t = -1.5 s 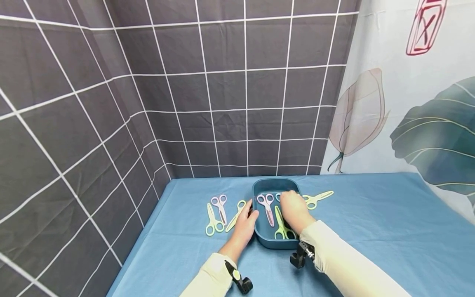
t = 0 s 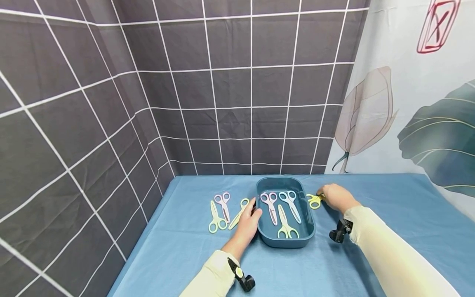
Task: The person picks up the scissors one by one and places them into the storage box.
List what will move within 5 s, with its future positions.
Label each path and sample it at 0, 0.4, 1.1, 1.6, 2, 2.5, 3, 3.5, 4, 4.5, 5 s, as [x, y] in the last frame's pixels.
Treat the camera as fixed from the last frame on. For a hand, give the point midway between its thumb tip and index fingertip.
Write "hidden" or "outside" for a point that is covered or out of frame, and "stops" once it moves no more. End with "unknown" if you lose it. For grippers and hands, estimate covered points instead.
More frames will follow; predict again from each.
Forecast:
yellow scissors: [318, 199] [319, 199] [319, 196] [322, 197] [322, 199] [325, 194] [320, 183] [301, 179] [284, 185] [281, 194] [281, 201]
right hand: [326, 200] [326, 200] [328, 200] [330, 203] [329, 205] [332, 201] [327, 189] [307, 183] [289, 190] [285, 199] [285, 204]

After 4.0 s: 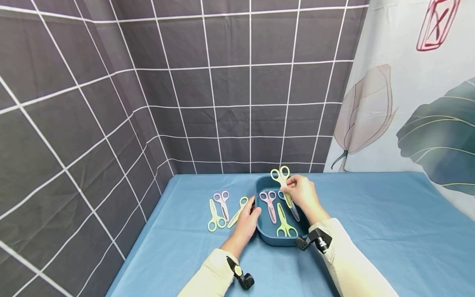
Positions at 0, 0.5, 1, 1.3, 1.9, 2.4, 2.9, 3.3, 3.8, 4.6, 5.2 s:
yellow scissors: [284, 184] [280, 193] [280, 199] [280, 200] stops
right hand: [288, 188] [284, 198] [284, 202] [285, 204] [285, 207] [284, 206] [286, 196] [291, 185] [295, 180] [309, 184] [310, 195]

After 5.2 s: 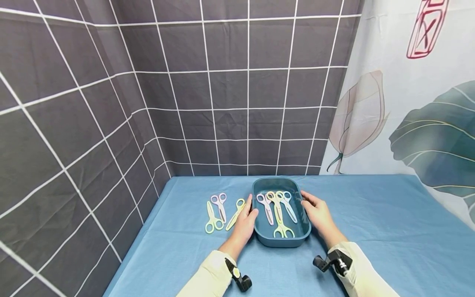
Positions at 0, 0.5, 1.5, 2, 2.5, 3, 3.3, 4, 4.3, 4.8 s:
left hand: [256, 203] [256, 202] [239, 193] [218, 194] [209, 203] [211, 212] stops

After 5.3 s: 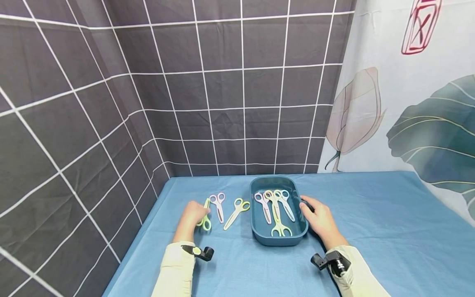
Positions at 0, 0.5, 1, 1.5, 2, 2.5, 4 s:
light green scissors: [206, 215] [215, 208] [236, 210] [248, 208] [255, 205] [264, 207] [274, 221]
left hand: [209, 213] [220, 206] [242, 205] [253, 204] [259, 201] [267, 203] [275, 213]

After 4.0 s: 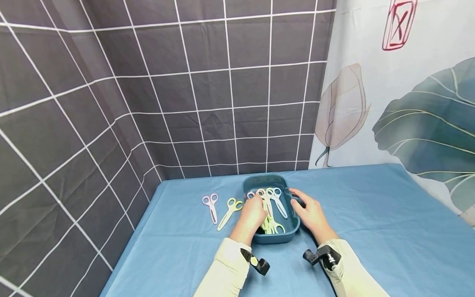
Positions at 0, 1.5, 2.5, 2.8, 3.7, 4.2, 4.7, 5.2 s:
pink scissors: [212, 206] [212, 206] [212, 206] [212, 206] [212, 204] [214, 204] [215, 202] [218, 194]

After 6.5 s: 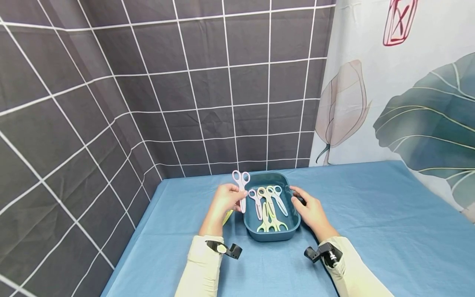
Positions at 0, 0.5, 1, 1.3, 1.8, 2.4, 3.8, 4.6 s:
pink scissors: [242, 189] [249, 191] [256, 195] [258, 197] [261, 199] [264, 201] stops
left hand: [247, 196] [255, 198] [261, 202] [263, 205] [264, 204] [268, 207] [265, 210] [264, 210]

